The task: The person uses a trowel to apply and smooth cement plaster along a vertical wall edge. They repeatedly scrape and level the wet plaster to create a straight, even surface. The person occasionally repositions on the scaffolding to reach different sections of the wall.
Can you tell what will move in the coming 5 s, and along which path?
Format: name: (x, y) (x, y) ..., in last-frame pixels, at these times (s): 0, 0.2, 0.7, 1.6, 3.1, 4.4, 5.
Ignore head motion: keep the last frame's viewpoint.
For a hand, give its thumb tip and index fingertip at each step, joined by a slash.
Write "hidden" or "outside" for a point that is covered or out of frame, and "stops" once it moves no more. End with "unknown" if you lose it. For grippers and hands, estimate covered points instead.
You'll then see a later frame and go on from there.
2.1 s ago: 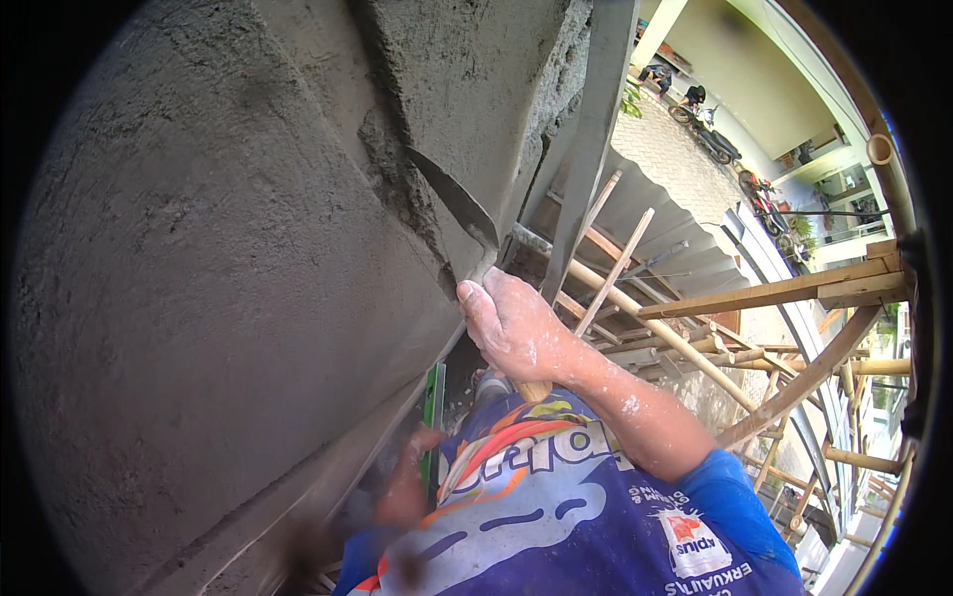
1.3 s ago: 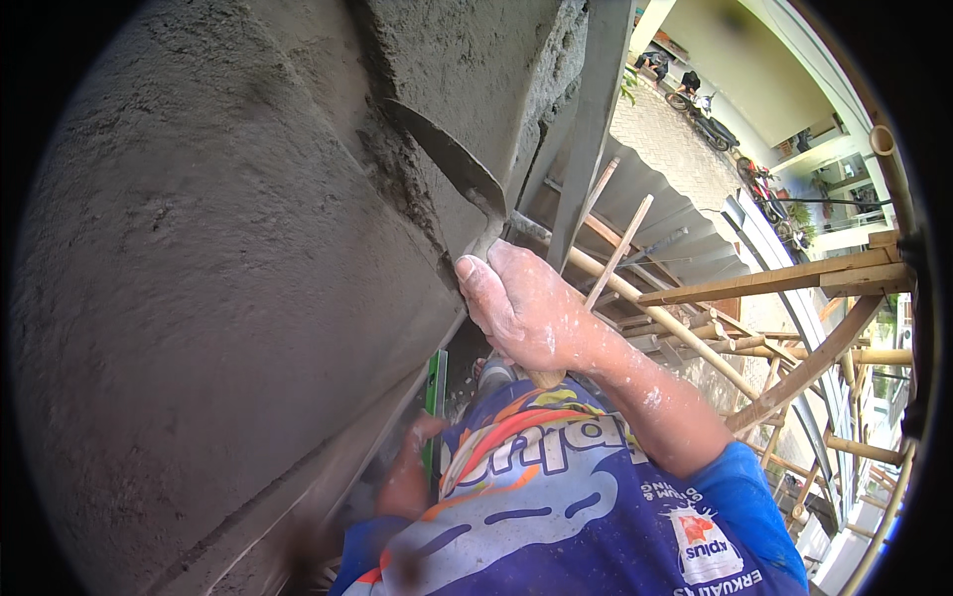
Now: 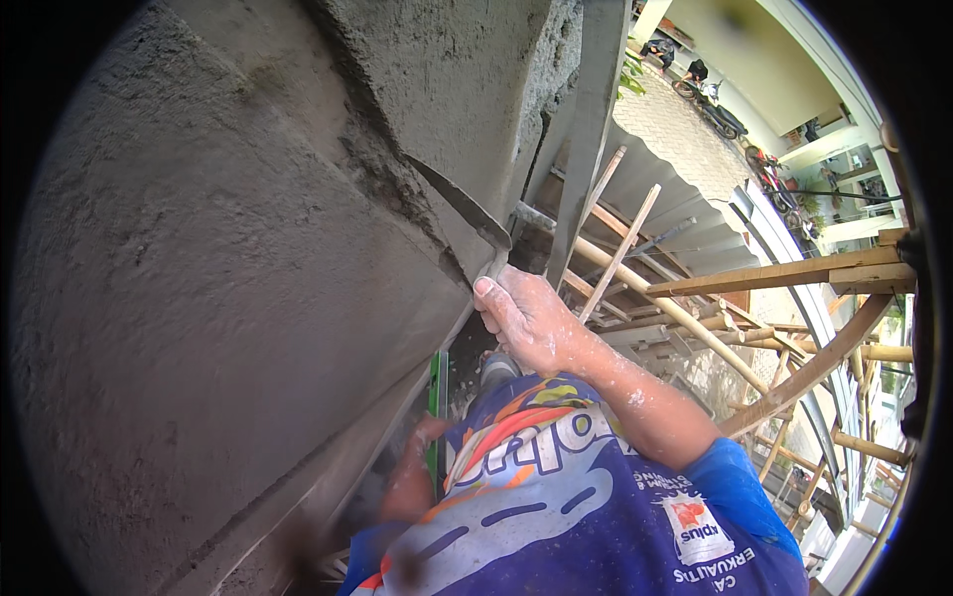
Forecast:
pointed metal trowel with wooden handle: (487, 228) (474, 210) (472, 220) (460, 226) (488, 265) (496, 255) (483, 245)
right hand: (481, 280)/(498, 313) (471, 270)/(485, 309) (464, 277)/(499, 304) (444, 288)/(483, 313) (472, 314)/(506, 333) (478, 300)/(513, 320) (464, 294)/(503, 322)

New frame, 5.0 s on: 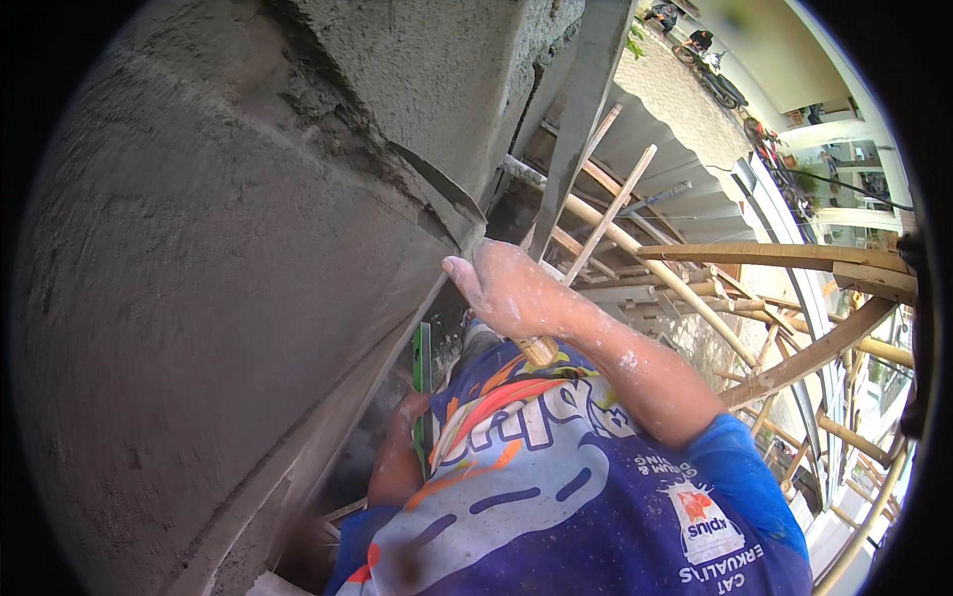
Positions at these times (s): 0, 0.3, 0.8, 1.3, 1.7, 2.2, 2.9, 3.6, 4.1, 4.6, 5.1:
pointed metal trowel with wooden handle: (465, 207) (445, 210) (460, 206) (437, 198) (462, 210) (440, 194) (445, 197) (447, 196) (436, 180) (446, 187) (436, 194)
right hand: (443, 263)/(486, 293) (419, 263)/(462, 288) (438, 267)/(481, 291) (418, 258)/(473, 306) (441, 284)/(487, 328) (413, 266)/(466, 314) (417, 251)/(458, 274) (414, 255)/(457, 273) (404, 259)/(458, 287) (411, 261)/(464, 284) (408, 258)/(455, 281)

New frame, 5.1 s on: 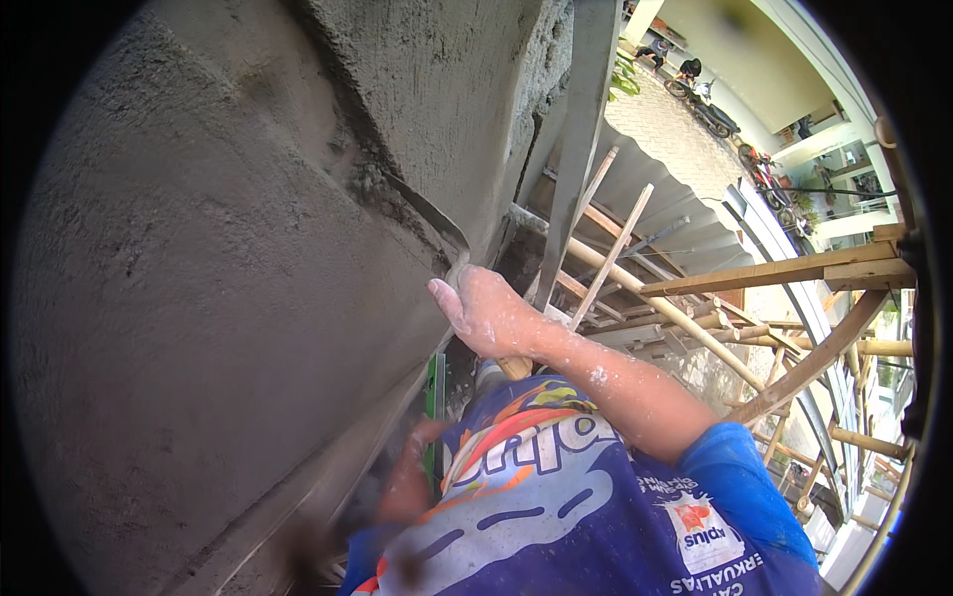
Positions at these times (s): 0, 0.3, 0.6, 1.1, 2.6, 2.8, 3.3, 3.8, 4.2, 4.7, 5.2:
pointed metal trowel with wooden handle: (451, 235) (440, 198) (442, 203) (456, 206) (461, 271) (458, 255) (455, 245) (451, 251) (457, 242) (450, 241) (429, 223)
right hand: (428, 290)/(468, 312) (421, 275)/(466, 303) (419, 277)/(469, 300) (428, 278)/(474, 305) (440, 307)/(470, 328) (444, 294)/(475, 314) (432, 295)/(462, 313) (432, 292)/(468, 313) (430, 284)/(469, 309) (426, 290)/(463, 309) (394, 303)/(441, 316)

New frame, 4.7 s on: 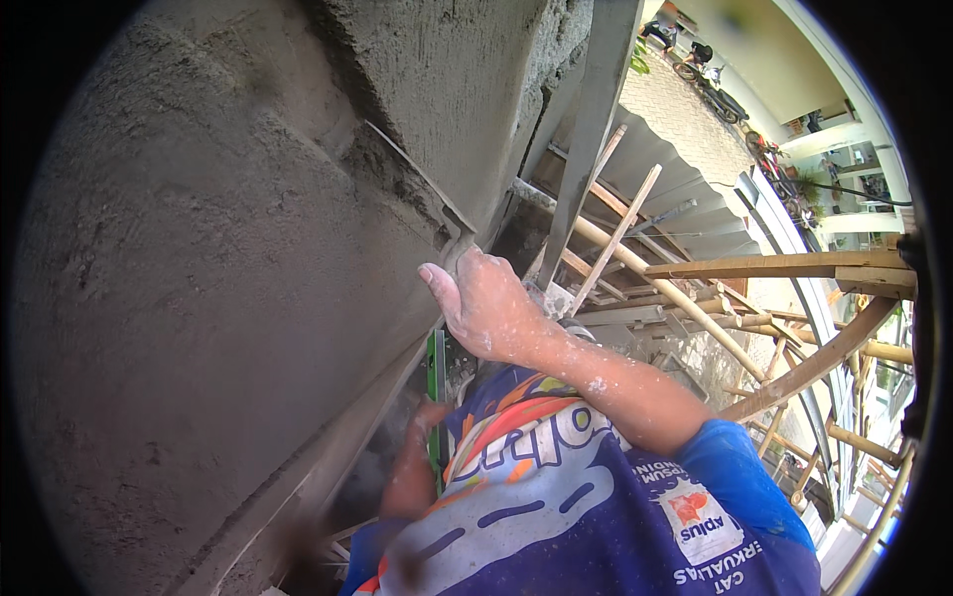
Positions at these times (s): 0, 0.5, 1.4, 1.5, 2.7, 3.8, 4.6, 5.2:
pointed metal trowel with wooden handle: (456, 218) (433, 199) (458, 219) (464, 234) (605, 317) (582, 237) (477, 309) (454, 309)
green spirit level: (435, 399) (431, 408) (431, 410) (431, 410) (426, 416) (420, 506) (441, 445) (452, 422)
left hand: (454, 408)/(446, 401) (455, 415)/(448, 399) (448, 416)/(445, 404) (447, 416)/(443, 404) (439, 427)/(432, 420) (446, 480)/(433, 498) (461, 441)/(449, 450) (470, 423)/(455, 428)
right hand: (429, 270)/(468, 291) (393, 287)/(444, 300) (430, 277)/(465, 291) (433, 275)/(468, 292) (591, 337)/(604, 328) (618, 267)/(613, 261) (497, 309)/(490, 298) (472, 303)/(466, 296)

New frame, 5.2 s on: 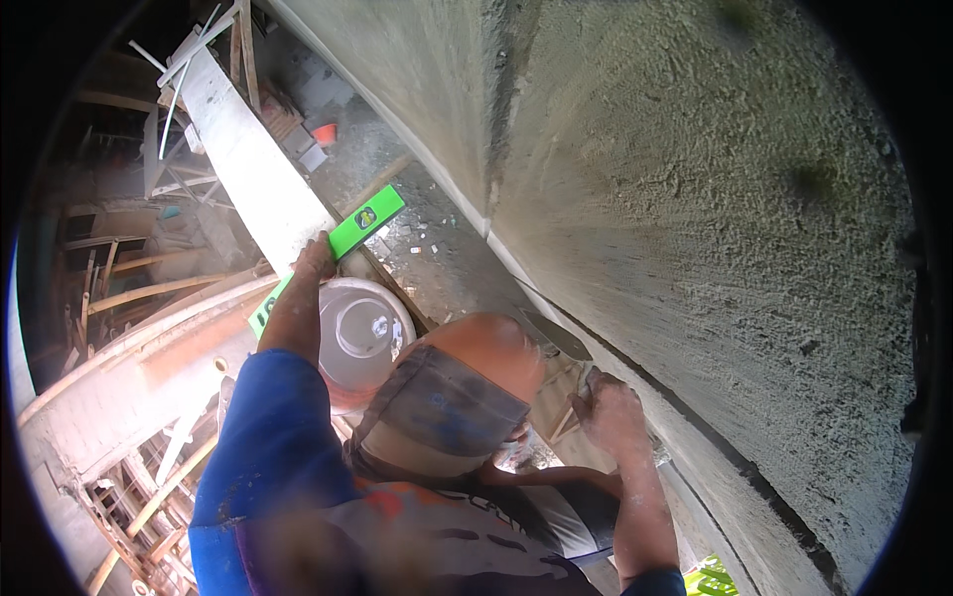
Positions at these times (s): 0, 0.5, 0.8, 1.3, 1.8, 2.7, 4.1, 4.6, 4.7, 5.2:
pointed metal trowel with wooden handle: (573, 352) (585, 365) (593, 363) (591, 353) (576, 356) (553, 357) hidden hidden hidden hidden
white bucket with a scoop inside: (357, 340) (357, 340) (357, 340) (349, 345) (278, 313) (251, 209) hidden hidden hidden hidden
left hand: (326, 270)/(325, 239) (325, 256)/(309, 228) (319, 338)/(290, 306) (284, 376)/(294, 373) (171, 285)/(187, 298) (198, 164)/(164, 178) unknown
right hand: (575, 401)/(592, 389) (582, 408)/(598, 397) (589, 399)/(602, 386) (585, 386)/(596, 371) (577, 387)/(587, 368) (569, 407)/(574, 399) unknown

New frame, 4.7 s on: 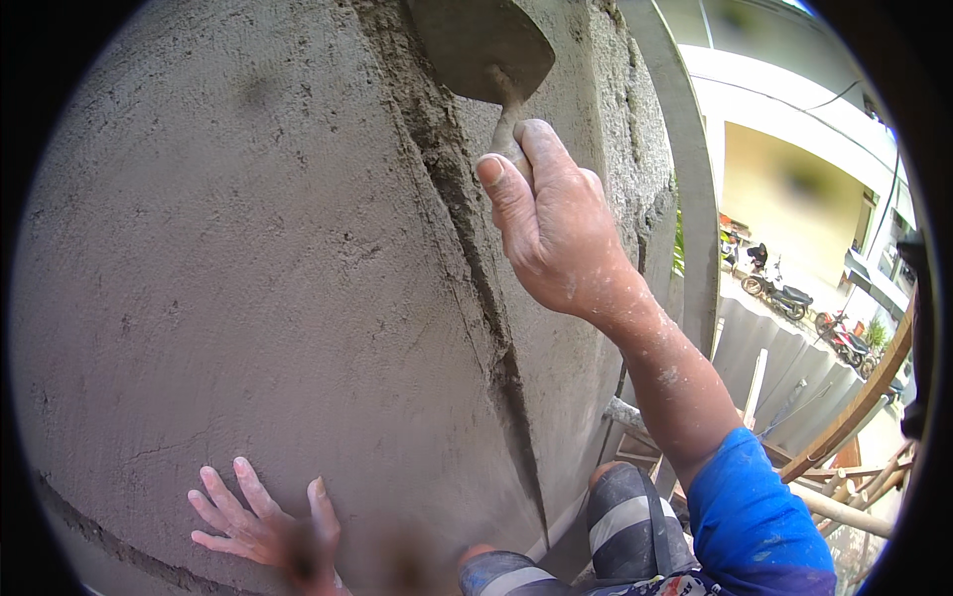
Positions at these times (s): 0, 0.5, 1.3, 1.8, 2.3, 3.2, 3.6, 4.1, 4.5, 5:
pointed metal trowel with wooden handle: (494, 67) (468, 78) (454, 59) (480, 78) (484, 169) (498, 234) (495, 230) (502, 274) (471, 195) (495, 224)
right hand: (480, 165)/(508, 177) (445, 177)/(482, 175) (437, 147)/(474, 157) (463, 178)/(503, 182) (467, 265)/(504, 264) (481, 335)/(515, 328) (478, 326)/(512, 318) (481, 359)/(513, 351) (471, 308)/(498, 302) (493, 354)/(526, 318)

